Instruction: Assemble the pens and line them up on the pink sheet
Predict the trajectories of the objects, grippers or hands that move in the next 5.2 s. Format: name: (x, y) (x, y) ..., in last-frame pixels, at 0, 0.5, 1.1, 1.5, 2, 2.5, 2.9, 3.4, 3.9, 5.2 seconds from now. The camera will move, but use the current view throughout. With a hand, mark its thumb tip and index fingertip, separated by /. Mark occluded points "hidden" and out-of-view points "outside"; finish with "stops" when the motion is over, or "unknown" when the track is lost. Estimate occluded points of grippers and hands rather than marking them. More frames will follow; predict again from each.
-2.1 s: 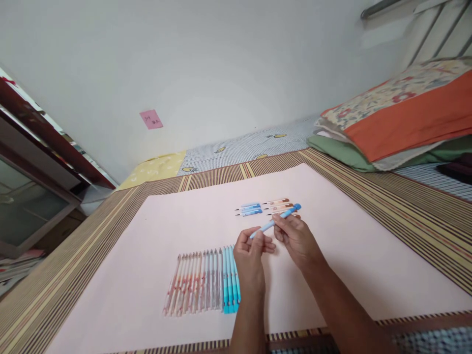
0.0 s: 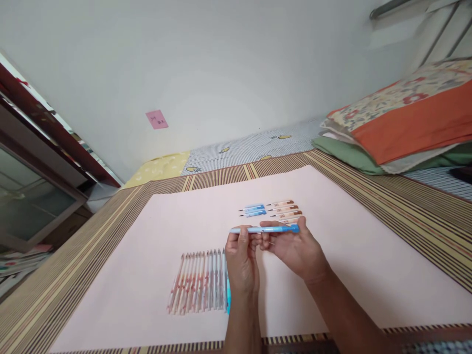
blue pen barrel with decorative clicker: (280, 229) (277, 230) (275, 234) (276, 231) (284, 219) (281, 221) (283, 220) (283, 221) (285, 220) (258, 243)
pale blue pen grip section: (244, 230) (242, 233) (240, 232) (243, 232) (256, 232) (254, 236) (256, 235) (256, 235) (254, 234) (244, 230)
left hand: (245, 227)/(249, 230) (249, 227)/(251, 231) (240, 226)/(244, 231) (248, 226)/(249, 228) (264, 231)/(260, 225) (246, 227)/(261, 240) (251, 227)/(261, 239) (251, 227)/(258, 240) (251, 227)/(253, 239) (233, 228)/(243, 244)
right hand: (300, 214)/(264, 224) (295, 213)/(265, 225) (300, 223)/(263, 229) (293, 218)/(267, 225) (273, 222)/(269, 222) (267, 226)/(264, 227) (271, 223)/(268, 225) (272, 224)/(267, 225) (274, 223)/(269, 222) (245, 244)/(254, 260)

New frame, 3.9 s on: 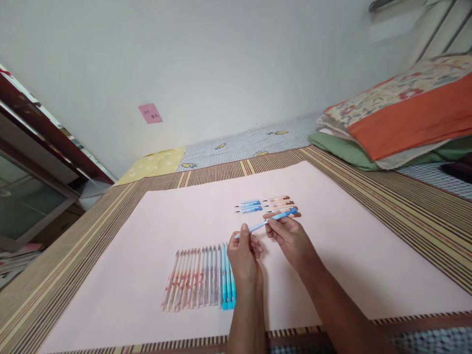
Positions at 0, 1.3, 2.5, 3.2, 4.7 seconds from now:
blue pen barrel with decorative clicker: (281, 215) (254, 239) (270, 254) (270, 254) (283, 214)
pale blue pen grip section: (250, 230) (240, 226) (248, 229) (245, 228) (240, 226)
white pen refill: hidden (252, 216) (264, 224) (262, 224) (258, 218)
left hand: (246, 223)/(248, 235) (228, 224)/(239, 240) (253, 225)/(252, 228) (251, 225)/(250, 229) (238, 223)/(239, 227)
right hand: (270, 218)/(265, 217) (240, 240)/(250, 256) (267, 218)/(265, 227) (270, 217)/(261, 219) (281, 214)/(282, 212)

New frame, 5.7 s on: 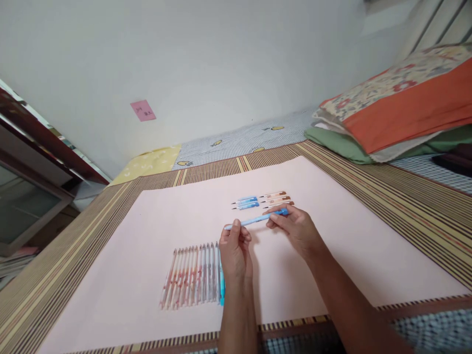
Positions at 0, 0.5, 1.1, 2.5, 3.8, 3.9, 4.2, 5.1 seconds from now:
blue pen barrel with decorative clicker: (274, 214) (273, 217) (282, 211) (276, 210) (271, 213) (272, 214) (274, 216) (279, 233)
pale blue pen grip section: (237, 224) (241, 225) (252, 222) (249, 226) (241, 225) (241, 225) (241, 224) (247, 225)
left hand: (239, 219)/(238, 228) (245, 220)/(245, 226) (254, 224)/(249, 222) (253, 221)/(252, 228) (245, 221)/(246, 226) (246, 221)/(245, 227) (248, 221)/(246, 226) (255, 220)/(253, 228)
right hand: (270, 215)/(269, 213) (260, 221)/(259, 218) (266, 211)/(271, 221) (267, 215)/(263, 215) (288, 200)/(263, 210) (285, 203)/(262, 211) (287, 206)/(264, 211) (289, 203)/(272, 223)

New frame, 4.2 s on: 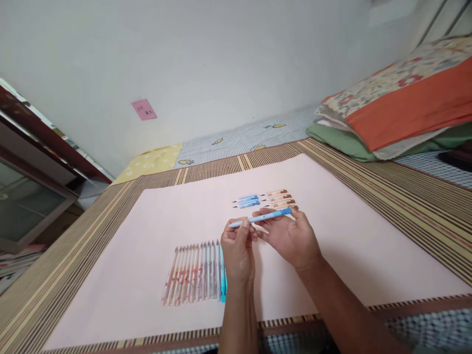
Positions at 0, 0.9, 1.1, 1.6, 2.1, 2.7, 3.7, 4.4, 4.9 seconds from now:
blue pen barrel with decorative clicker: (274, 214) (278, 232) (283, 228) (274, 208) (275, 207) (277, 208) (276, 210) (281, 206) (268, 214)
pale blue pen grip section: (241, 222) (247, 223) (248, 223) (254, 228) (257, 229) (260, 228) (254, 227) (255, 223) (235, 220)
white pen refill: hidden hidden hidden hidden hidden hidden hidden (267, 214) (242, 204)
left hand: (248, 219)/(246, 225) (255, 219)/(253, 227) (252, 219)/(252, 224) (262, 225)/(256, 224) (263, 225)/(263, 230) (266, 227)/(263, 230) (259, 222)/(255, 228) (247, 219)/(253, 230) (227, 218)/(238, 225)
right hand: (287, 204)/(265, 209) (289, 201)/(272, 221) (298, 197)/(272, 214) (265, 214)/(268, 221) (267, 212)/(268, 220) (268, 210)/(265, 217) (269, 211)/(270, 212) (274, 208)/(275, 204) (268, 212)/(266, 212)

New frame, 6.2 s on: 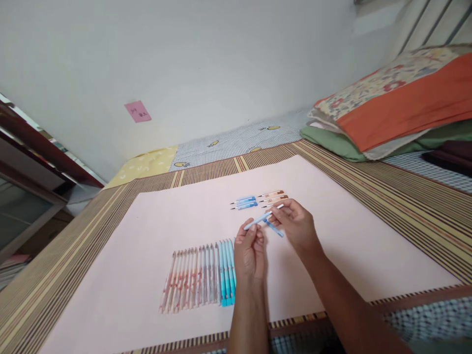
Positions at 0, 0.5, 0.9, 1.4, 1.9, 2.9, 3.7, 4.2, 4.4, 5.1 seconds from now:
pale blue pen grip section: (253, 223) (250, 224) (251, 224) (252, 222) (246, 225) (259, 236) (262, 217) (266, 220) (266, 230) (229, 223)
white pen refill: (272, 211) (266, 216) (266, 216) (274, 211) (282, 224) hidden (285, 218) (287, 217) (290, 217) (284, 232)
left hand: (257, 225)/(251, 220) (255, 222)/(253, 226) (254, 222)/(252, 229) (245, 222)/(246, 225) (240, 222)/(246, 226) (248, 224)/(258, 220) (242, 222)/(249, 213) (246, 220)/(265, 218) (259, 225)/(277, 231) (223, 222)/(230, 209)
right hand: (271, 205)/(274, 207) (270, 207)/(268, 216) (271, 207)/(270, 221) (287, 197)/(283, 205) (276, 203)/(273, 209) unknown

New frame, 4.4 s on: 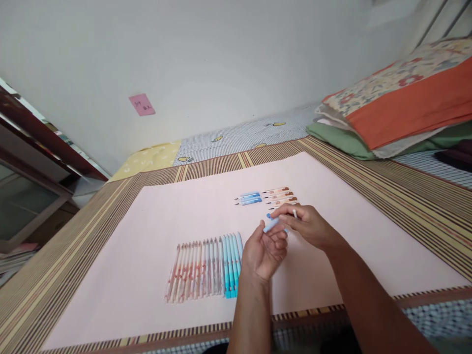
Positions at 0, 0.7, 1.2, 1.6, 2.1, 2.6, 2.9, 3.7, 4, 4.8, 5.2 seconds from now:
pale blue pen grip section: (271, 225) (233, 218) (230, 219) (235, 219) (230, 220) (230, 221) (231, 222) (222, 225) (223, 225) stops
white pen refill: (295, 213) (290, 227) (260, 219) (261, 220) (259, 227) (259, 227) (257, 227) (256, 229) (256, 228) (255, 229) (251, 231)
left hand: (263, 220)/(282, 227) (228, 217)/(235, 204) (224, 217)/(232, 204) (229, 217)/(238, 208) (225, 219)/(231, 211) (225, 220)/(230, 213) (225, 219)/(234, 214) (217, 224)/(222, 219) (218, 224)/(222, 217) (217, 222)/(223, 216) (219, 220)/(226, 214)
right hand: (279, 216)/(273, 218) (306, 193)/(290, 212) (265, 210)/(256, 217) (264, 210)/(257, 220) (261, 214)/(256, 228) (261, 213)/(258, 227) (258, 219)/(256, 231) (257, 221)/(254, 231) (257, 219)/(255, 229) (257, 221)/(254, 230) (251, 227)/(249, 234)

